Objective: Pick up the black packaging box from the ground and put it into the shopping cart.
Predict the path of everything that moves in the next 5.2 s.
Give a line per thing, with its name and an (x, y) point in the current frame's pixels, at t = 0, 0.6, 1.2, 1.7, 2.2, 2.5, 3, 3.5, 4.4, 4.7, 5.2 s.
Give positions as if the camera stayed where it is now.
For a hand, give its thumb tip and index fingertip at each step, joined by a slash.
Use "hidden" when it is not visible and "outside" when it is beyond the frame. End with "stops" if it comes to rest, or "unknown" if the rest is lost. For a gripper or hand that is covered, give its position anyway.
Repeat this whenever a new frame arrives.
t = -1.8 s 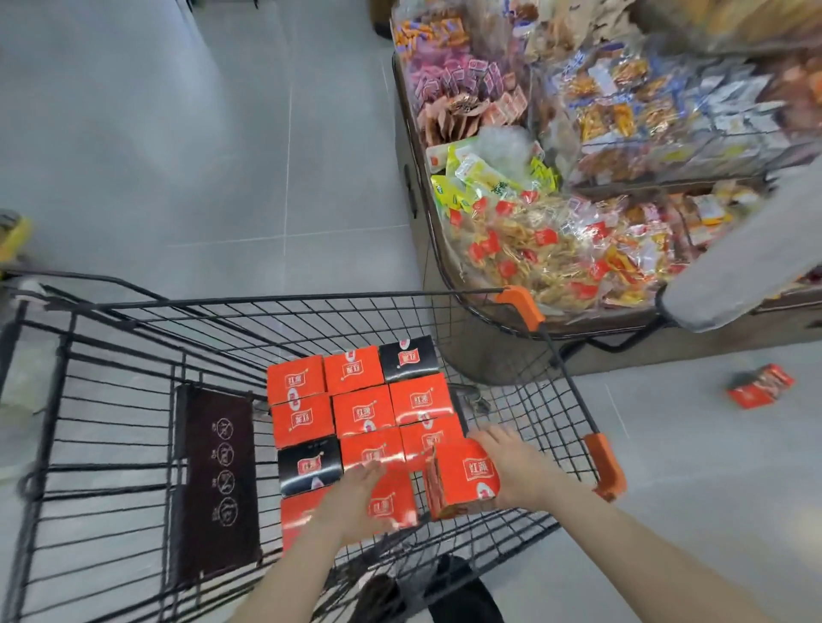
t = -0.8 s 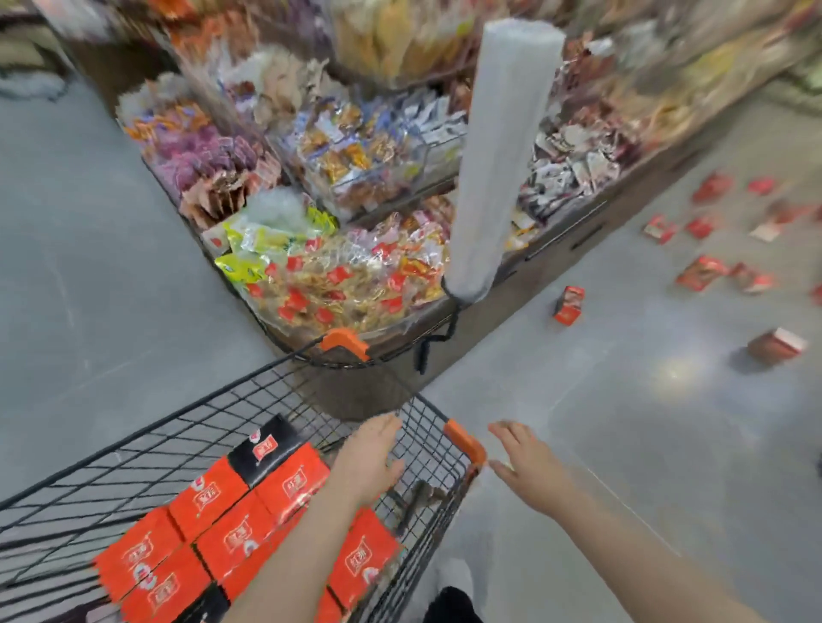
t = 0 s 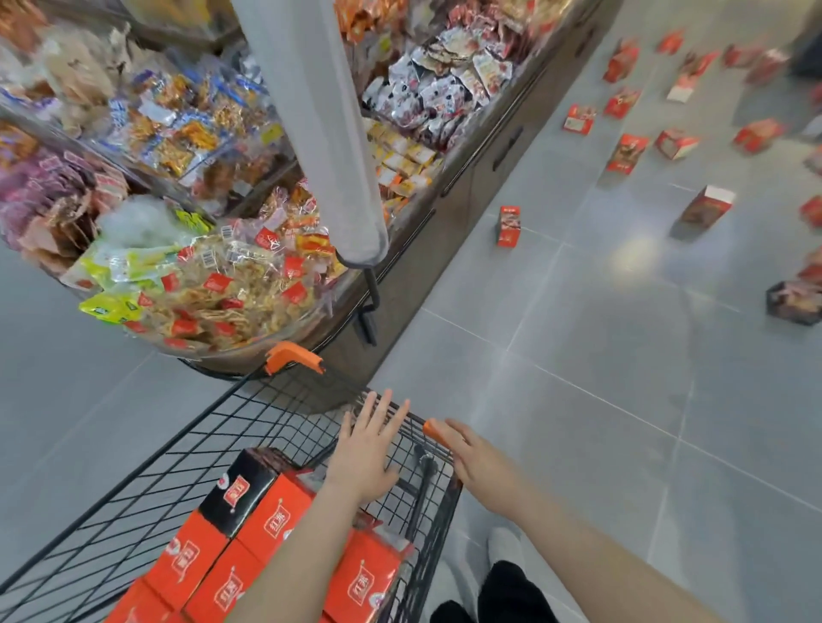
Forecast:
black shopping cart with orange corners: (283, 527) (399, 494) (497, 413) (530, 357) (543, 288) (522, 253) (514, 240) (438, 345) stops
red packaging box: (509, 226) (509, 226) (509, 226) (509, 226) (509, 226) (509, 226) (509, 226) (509, 226) (509, 226) (507, 225) (543, 212)
left hand: (392, 466)/(405, 397) (526, 442)/(537, 380) (505, 345)/(496, 283) (557, 276)/(520, 223) (564, 215)/(525, 170) (542, 179)/(499, 143) (527, 144)/(483, 134) (625, 69)/(592, 80) (555, 157)/(535, 160) (528, 214)/(503, 209) (554, 201)/(537, 193)
right hand: (451, 453)/(429, 415) (595, 448)/(576, 415) (632, 336)/(630, 303) (646, 269)/(641, 239) (639, 201)/(631, 170) (609, 166)/(597, 141) (591, 140)/(575, 124) (676, 80)/(661, 76) (609, 119)/(601, 119) (581, 173)/(574, 172) (582, 177)/(567, 169)

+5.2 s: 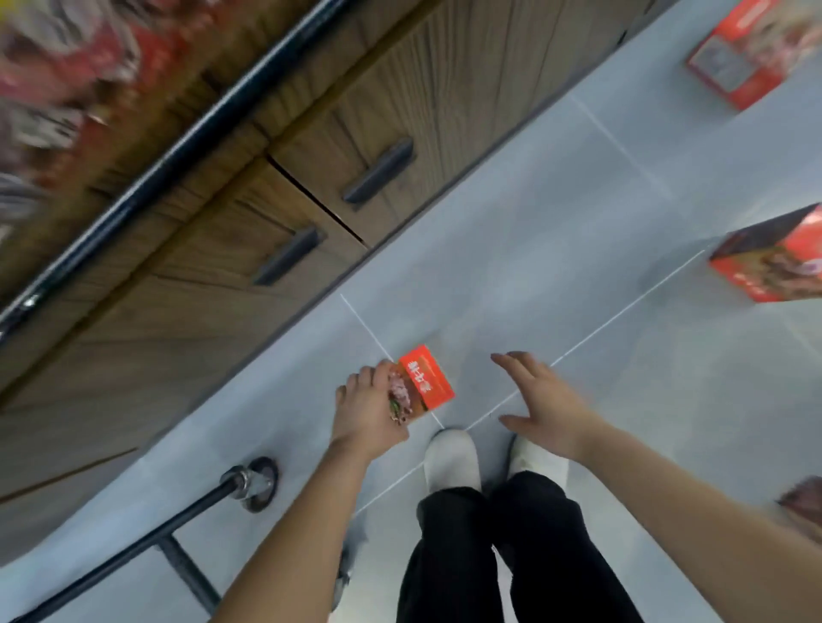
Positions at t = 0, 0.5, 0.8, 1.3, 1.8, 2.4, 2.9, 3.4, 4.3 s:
red packaging box: (414, 385) (605, 468) outside outside outside outside outside hidden hidden
left hand: (404, 426)/(389, 364) (582, 554)/(542, 377) outside/(736, 599) outside outside outside outside unknown
right hand: (501, 414)/(490, 347) outside/(703, 459) outside outside outside outside outside unknown

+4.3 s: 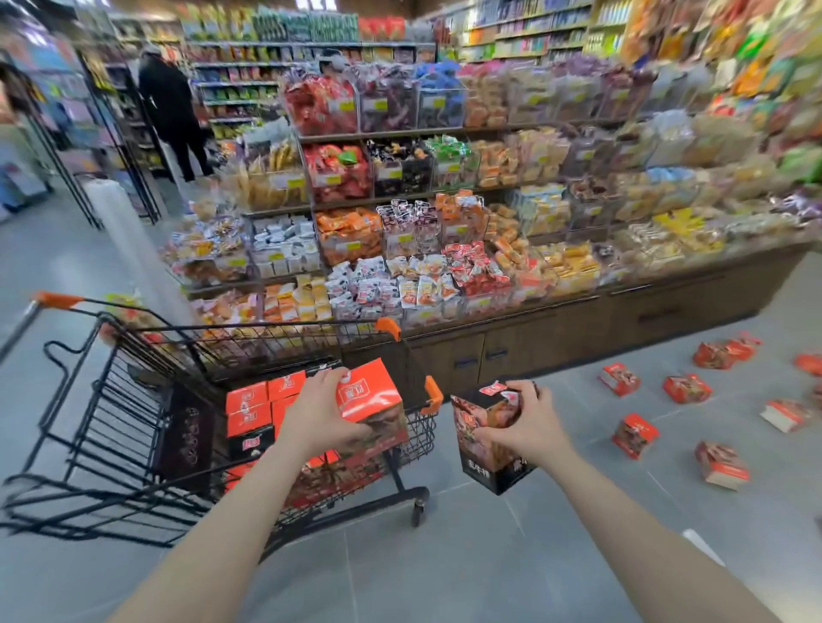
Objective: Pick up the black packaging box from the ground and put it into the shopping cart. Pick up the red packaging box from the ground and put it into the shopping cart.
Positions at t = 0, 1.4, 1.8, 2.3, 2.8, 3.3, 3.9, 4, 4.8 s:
red packaging box: (370, 406) (299, 343) (299, 354) (299, 358) (300, 359) (332, 337) (361, 367) (362, 372) (349, 338)
black packaging box: (495, 435) (359, 344) (361, 350) (359, 368) (356, 365) (353, 350) (353, 350) (353, 350) hidden
left hand: (371, 427)/(347, 367) (302, 360)/(290, 337) (303, 368)/(288, 349) (304, 370)/(287, 350) (304, 372)/(287, 350) (339, 355)/(328, 331) (329, 409)/(329, 382) (328, 412)/(327, 381) (366, 307)/(366, 296)
right hand: (477, 436)/(503, 390) (348, 347)/(372, 328) (349, 369)/(370, 347) (369, 377)/(362, 350) (370, 373)/(366, 348) (338, 354)/(336, 333) (383, 379)/(375, 360) (386, 384)/(377, 364) (402, 315)/(409, 297)

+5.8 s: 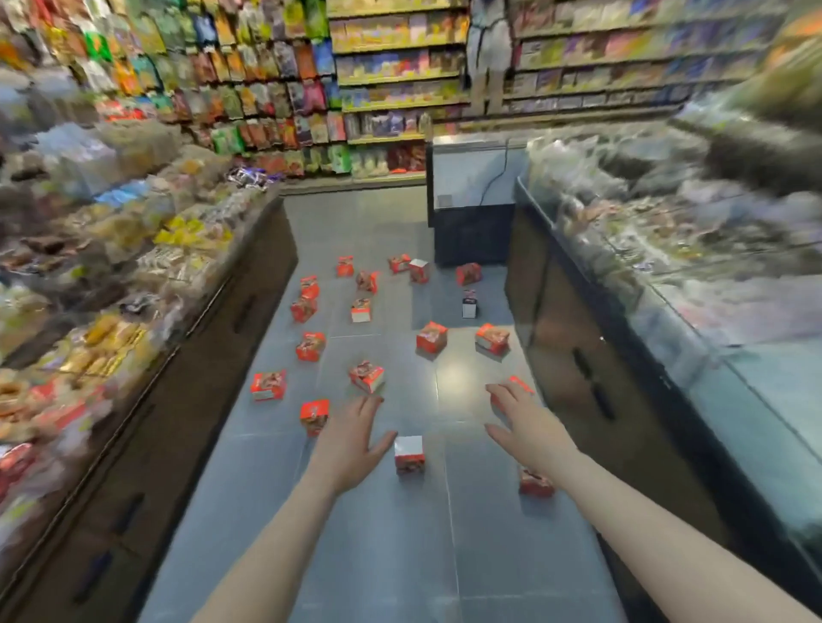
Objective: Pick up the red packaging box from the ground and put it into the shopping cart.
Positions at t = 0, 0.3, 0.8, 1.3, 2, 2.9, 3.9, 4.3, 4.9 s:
red packaging box: (536, 482) (536, 482) (536, 482) (536, 482) (535, 479) (449, 390) (360, 491) (341, 476) (285, 451)
red packaging box: (410, 453) (410, 453) (410, 453) (410, 453) (410, 453) (410, 453) (409, 451) (384, 435) (316, 390)
left hand: (396, 430)/(379, 406) (452, 381)/(440, 367) (473, 347)/(465, 348) (474, 361)/(466, 366) (482, 435)/(475, 438) (454, 384)/(434, 379) (366, 484)/(344, 477) (349, 468)/(323, 465) (294, 426)/(248, 443)
right hand: (486, 423)/(487, 385) (539, 397)/(546, 371) (552, 382)/(567, 374) (535, 393)/(551, 391) (516, 459)/(538, 450) (457, 370)/(465, 382) (401, 460)/(392, 444) (371, 435)/(376, 422) (324, 382)/(311, 369)

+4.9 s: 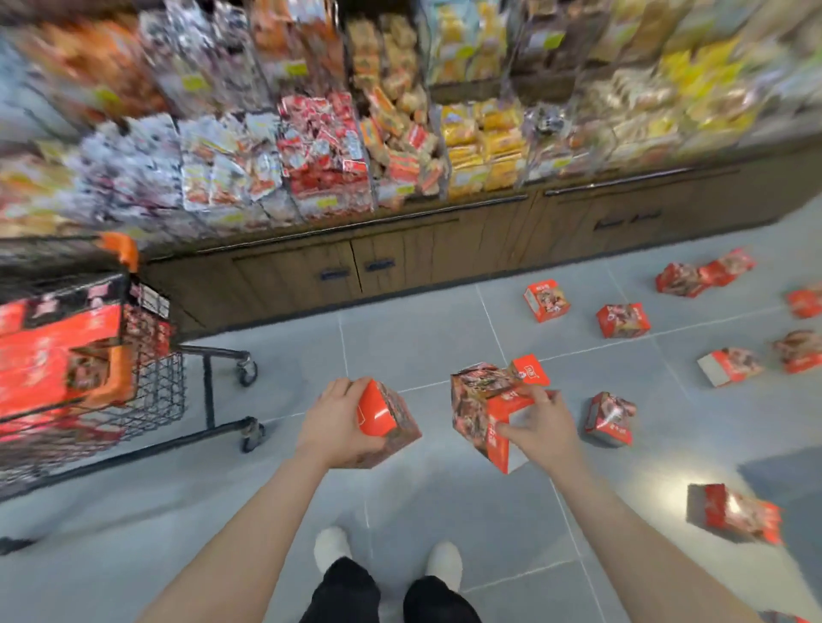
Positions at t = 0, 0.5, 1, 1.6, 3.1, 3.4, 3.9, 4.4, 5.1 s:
red packaging box: (381, 424) (109, 425) outside (23, 335) (91, 361) stops
red packaging box: (493, 414) (282, 381) (100, 315) (121, 277) outside outside outside (33, 391) outside
left hand: (389, 441)/(370, 377) (98, 446)/(76, 368) outside (10, 354)/(18, 301) (14, 284)/(63, 257) outside/(2, 232) outside outside/(12, 378) outside/(14, 285)
right hand: (497, 432)/(515, 399) (288, 389)/(313, 352) (122, 319)/(151, 284) (130, 282)/(169, 260) (24, 312)/(104, 295) outside/(20, 220) outside (69, 416)/(73, 372) (61, 316)/(79, 290)

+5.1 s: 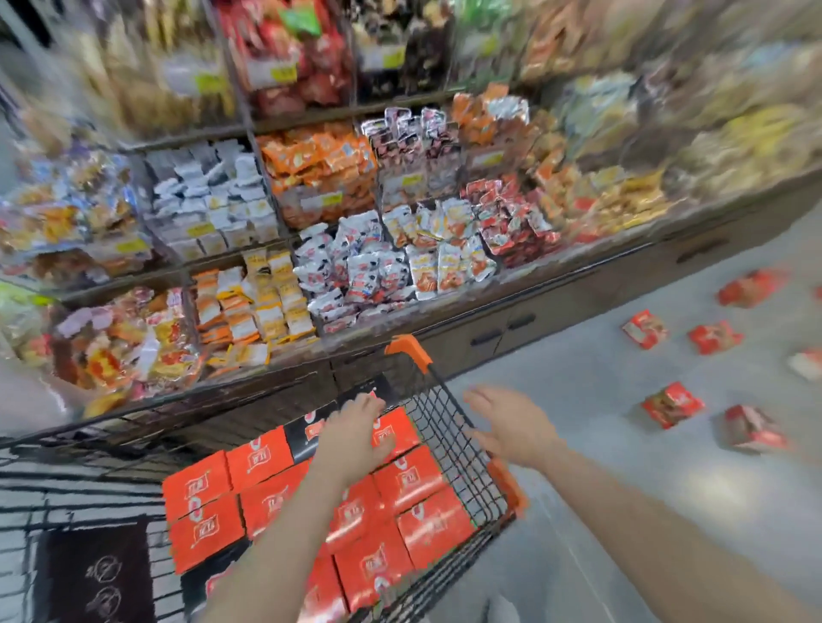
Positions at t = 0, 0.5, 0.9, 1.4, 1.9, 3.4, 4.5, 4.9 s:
left hand: (392, 438)/(382, 408) (683, 379)/(673, 337) outside outside outside outside outside outside
right hand: (474, 433)/(468, 402) outside outside outside outside outside outside outside

